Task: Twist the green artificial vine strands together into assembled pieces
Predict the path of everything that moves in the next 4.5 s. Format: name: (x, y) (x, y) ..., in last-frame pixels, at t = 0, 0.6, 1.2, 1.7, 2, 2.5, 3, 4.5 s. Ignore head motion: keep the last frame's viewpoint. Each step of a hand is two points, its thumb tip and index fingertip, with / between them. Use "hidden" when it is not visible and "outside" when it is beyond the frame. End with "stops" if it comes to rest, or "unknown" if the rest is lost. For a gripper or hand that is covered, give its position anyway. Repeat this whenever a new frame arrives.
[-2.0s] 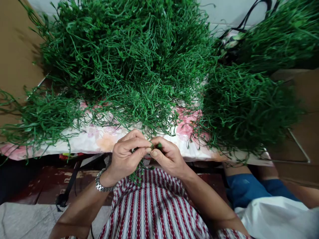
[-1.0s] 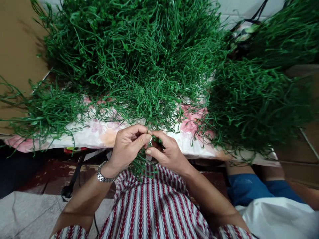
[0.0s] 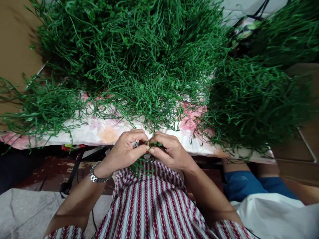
green artificial vine sprig: (142, 164) (141, 168) (138, 163) (140, 164) (135, 156) (135, 159) (141, 162) (140, 163)
small bunch of green vine pieces: (157, 144) (158, 153) (155, 137) (167, 137) (175, 138) (152, 142) (156, 145) (161, 149)
left hand: (147, 145)/(144, 149) (153, 157)/(139, 160) (147, 136)/(142, 143) (147, 145)/(139, 154) (143, 131)/(137, 138) (147, 126)/(142, 137) (146, 140)/(145, 140) (149, 147)/(141, 150)
right hand: (150, 148)/(152, 148) (154, 160)/(158, 162) (146, 142)/(147, 137) (154, 145)/(153, 151) (164, 135)/(159, 136) (148, 143)/(143, 142) (147, 144)/(146, 143) (158, 147)/(153, 152)

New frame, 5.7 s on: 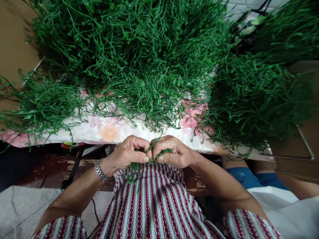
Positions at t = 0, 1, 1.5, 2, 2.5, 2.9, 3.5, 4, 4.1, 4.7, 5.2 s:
green artificial vine sprig: (135, 172) (146, 161) (132, 165) (140, 158) (148, 162) (149, 161) (148, 171) (146, 162) (149, 160) (149, 162) (149, 163)
small bunch of green vine pieces: (164, 153) (164, 141) (174, 156) (165, 147) (164, 147) (165, 149) (164, 167) (187, 141) (175, 143) (167, 151) (165, 150)
left hand: (152, 160)/(146, 161) (153, 138)/(154, 140) (147, 147)/(145, 153) (154, 135)/(153, 136) (155, 141)/(154, 141) (156, 144)/(153, 147) (158, 164)/(149, 170) (150, 152)/(147, 158) (153, 148)/(153, 153) (152, 148)/(156, 145) (151, 147)/(154, 148)
right hand: (157, 161)/(157, 163) (154, 142)/(154, 144) (170, 152)/(168, 154) (158, 146)/(155, 144) (160, 144)/(158, 144) (161, 147)/(158, 147) (161, 166)/(165, 173) (173, 150)/(172, 154) (167, 145)/(165, 147) (155, 150)/(155, 151) (155, 151)/(154, 150)

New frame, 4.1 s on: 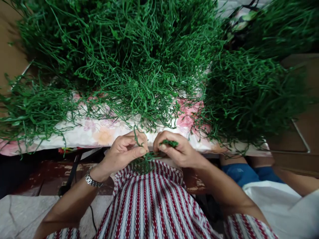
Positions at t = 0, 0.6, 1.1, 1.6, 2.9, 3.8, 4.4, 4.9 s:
green artificial vine sprig: (143, 162) (144, 164) (144, 165) (142, 165) (137, 162) (134, 167) (132, 165) (136, 164)
small bunch of green vine pieces: (169, 143) (162, 151) (161, 151) (162, 151) (158, 144) (156, 157) outside hidden
left hand: (147, 150)/(147, 154) (147, 149)/(151, 146) (147, 148)/(150, 149) (149, 151)/(146, 152) (144, 146)/(141, 150) (141, 140)/(138, 145) (133, 142)/(129, 150) (138, 141)/(132, 150)
right hand: (161, 145)/(160, 148) (150, 152)/(150, 153) (151, 152)/(150, 151) (152, 153)/(151, 153) (151, 146)/(149, 149) (147, 163)/(146, 164) outside (255, 84)/(263, 69)

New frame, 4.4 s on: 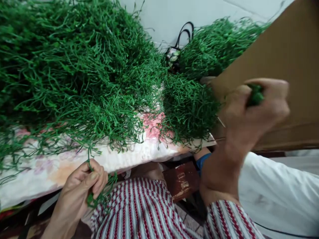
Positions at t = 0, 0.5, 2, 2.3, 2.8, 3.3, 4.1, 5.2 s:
green artificial vine sprig: (98, 196) (104, 193) (108, 170) (114, 166) (105, 166) (100, 169) (93, 202) (119, 187)
left hand: (98, 169)/(94, 180) (104, 166)/(99, 178) (79, 161)/(85, 161) (83, 184)/(84, 178) (86, 163)/(90, 159) (68, 173)/(70, 163) (95, 180)/(102, 178) (102, 190)/(105, 201)
right hand: (243, 89)/(240, 82) (186, 97)/(188, 87) (116, 163)/(118, 169) (110, 156)/(115, 161) (118, 164)/(113, 156) (125, 159)/(119, 162) (108, 181)/(103, 168) (136, 179)/(133, 187)

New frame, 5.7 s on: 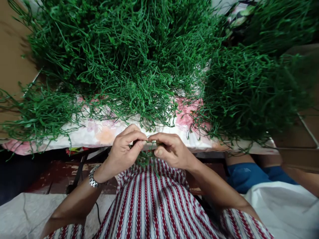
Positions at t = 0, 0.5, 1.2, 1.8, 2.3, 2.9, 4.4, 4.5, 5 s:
green artificial vine sprig: (146, 157) (149, 150) (146, 152) (147, 153) (144, 164) (146, 167) (140, 148) (139, 149) (129, 151)
left hand: (145, 140)/(149, 143) (147, 148)/(149, 143) (142, 146)/(143, 148) (145, 148)/(147, 150) (143, 153)/(142, 158) (145, 158)/(143, 165) (139, 133)/(137, 132) (138, 133)/(136, 133) (129, 127)/(124, 129)
right hand: (152, 150)/(147, 143) (150, 148)/(151, 148) (149, 151)/(148, 149) (147, 152)/(142, 147) (148, 161)/(151, 167) (150, 165)/(157, 172) (142, 147)/(144, 151) (141, 148)/(142, 152) (135, 161)/(136, 166)

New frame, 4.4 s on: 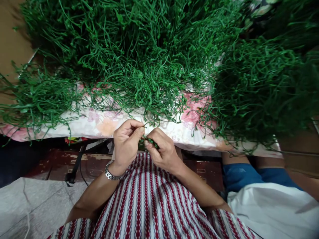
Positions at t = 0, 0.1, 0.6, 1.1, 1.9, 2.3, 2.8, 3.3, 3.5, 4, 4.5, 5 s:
green artificial vine sprig: (145, 143) (143, 143) (133, 145) (138, 137) (141, 142) (143, 145) (146, 164) (140, 153) (141, 149) (145, 149) (140, 155) (138, 159)
small bunch of green vine pieces: hidden hidden hidden hidden hidden hidden (157, 160) (162, 139) (162, 134) (154, 138) (154, 142) (152, 148)
left hand: (144, 127)/(142, 126) (144, 127)/(141, 126) (134, 120)/(129, 121) (133, 117)/(129, 120) (137, 140)/(137, 140) (140, 144)/(136, 150) (143, 165)/(132, 170) (136, 143)/(135, 143) (141, 138)/(137, 139) (147, 136)/(144, 135) (144, 141)/(143, 143) (142, 143)/(142, 147)
right hand: (147, 141)/(148, 146) (145, 142)/(146, 147) (139, 156)/(139, 161) (139, 139)/(136, 131) (143, 140)/(141, 142) (143, 145)/(143, 148) (146, 167)/(152, 168) (155, 140)/(155, 143) (154, 134)/(153, 137) (144, 142)/(145, 138) (146, 143)/(147, 144) (151, 147)/(145, 147)

